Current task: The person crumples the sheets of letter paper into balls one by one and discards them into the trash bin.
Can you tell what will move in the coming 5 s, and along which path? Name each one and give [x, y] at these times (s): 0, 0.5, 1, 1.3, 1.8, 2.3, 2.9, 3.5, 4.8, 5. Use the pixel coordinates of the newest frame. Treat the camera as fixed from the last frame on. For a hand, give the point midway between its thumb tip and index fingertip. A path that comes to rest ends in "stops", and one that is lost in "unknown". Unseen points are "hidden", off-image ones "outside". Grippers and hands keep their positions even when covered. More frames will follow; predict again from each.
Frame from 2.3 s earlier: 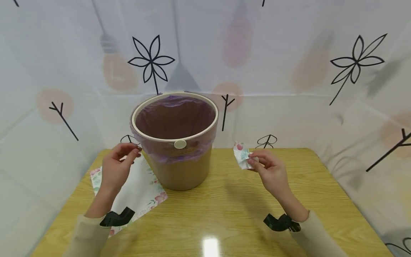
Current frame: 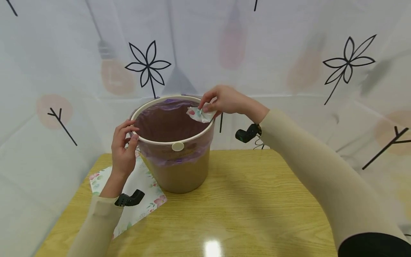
crumpled floral paper ball: [200, 114] [195, 119] [195, 132] hidden hidden hidden hidden hidden hidden hidden
floral letter paper sheet: [134, 188] [134, 188] [134, 188] [134, 188] [134, 188] [134, 188] [134, 188] [134, 188] [133, 195] [130, 198]
left hand: [141, 132] [142, 132] [142, 132] [142, 132] [141, 131] [141, 131] [141, 130] [133, 131] [142, 187] [143, 188]
right hand: [207, 110] [202, 115] [199, 114] [199, 115] [209, 108] [228, 118] [231, 145] [214, 183] [173, 197] [171, 198]

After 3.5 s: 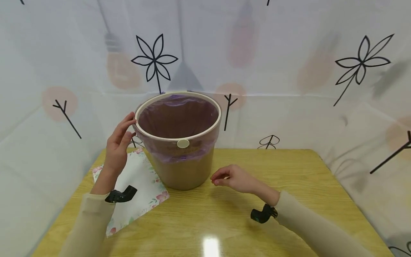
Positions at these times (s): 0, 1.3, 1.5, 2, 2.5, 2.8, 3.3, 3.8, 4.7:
floral letter paper sheet: [132, 186] [136, 192] [134, 195] [143, 198] [156, 196] [165, 191] [183, 190] [198, 186] [225, 194]
left hand: [139, 127] [145, 183] [146, 184] [152, 179] [152, 171] [149, 163] [155, 165] [165, 172] [200, 190]
right hand: [218, 182] [177, 194] [174, 195] [168, 194] [173, 190] [182, 188] [208, 186] [232, 179] [264, 179]

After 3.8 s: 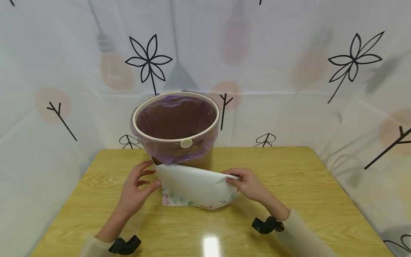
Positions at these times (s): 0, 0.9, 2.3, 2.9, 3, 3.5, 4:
floral letter paper sheet: [194, 186] [221, 193] [236, 171] [241, 184] [240, 183] [238, 183] [231, 180]
left hand: [162, 173] [197, 191] [224, 167] [229, 166] [230, 166] [234, 166] [231, 160]
right hand: [229, 179] [261, 178] [261, 166] [250, 160] [249, 159] [243, 165] [240, 170]

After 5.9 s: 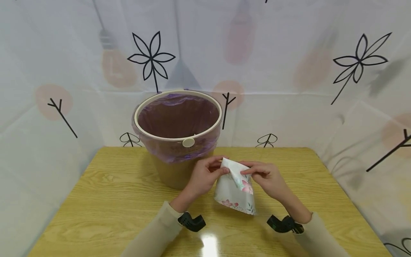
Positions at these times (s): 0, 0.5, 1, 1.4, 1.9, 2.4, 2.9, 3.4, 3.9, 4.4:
floral letter paper sheet: [234, 186] [234, 190] [237, 188] [236, 185] [233, 178] stops
left hand: [235, 165] [238, 172] [243, 176] [243, 171] [240, 174] [236, 173] [241, 178] [238, 174] stops
right hand: [253, 174] [242, 174] [248, 175] [247, 172] [245, 170] [250, 170] [245, 181] [241, 176] [243, 180] [240, 175]

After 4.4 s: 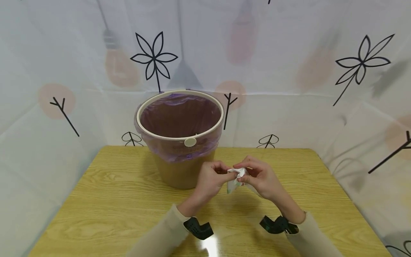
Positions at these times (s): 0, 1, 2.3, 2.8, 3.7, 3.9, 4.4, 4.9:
floral letter paper sheet: [236, 177] [238, 176] [237, 178] [235, 177] [234, 173] [232, 172] [236, 172] [243, 169]
left hand: [240, 175] [242, 171] [236, 164] [236, 168] [238, 165] [237, 166] [238, 166] [246, 168]
right hand: [241, 175] [245, 165] [253, 170] [250, 178] [248, 177] [245, 179] [247, 172] [248, 168]

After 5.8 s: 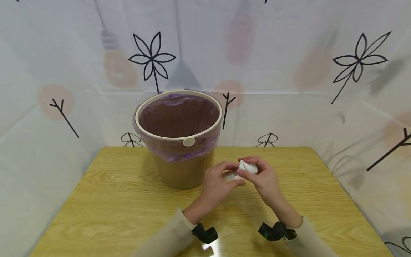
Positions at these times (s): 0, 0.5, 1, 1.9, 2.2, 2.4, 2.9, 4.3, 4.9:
floral letter paper sheet: [243, 170] [240, 171] [237, 177] [241, 171] [242, 171] [240, 173] [241, 173] [234, 175] [236, 175]
left hand: [249, 175] [237, 174] [243, 176] [247, 170] [248, 171] [245, 173] [247, 176] [243, 172] [242, 173]
right hand: [246, 167] [253, 169] [249, 169] [252, 176] [247, 178] [247, 178] [248, 170] [245, 173] [248, 174]

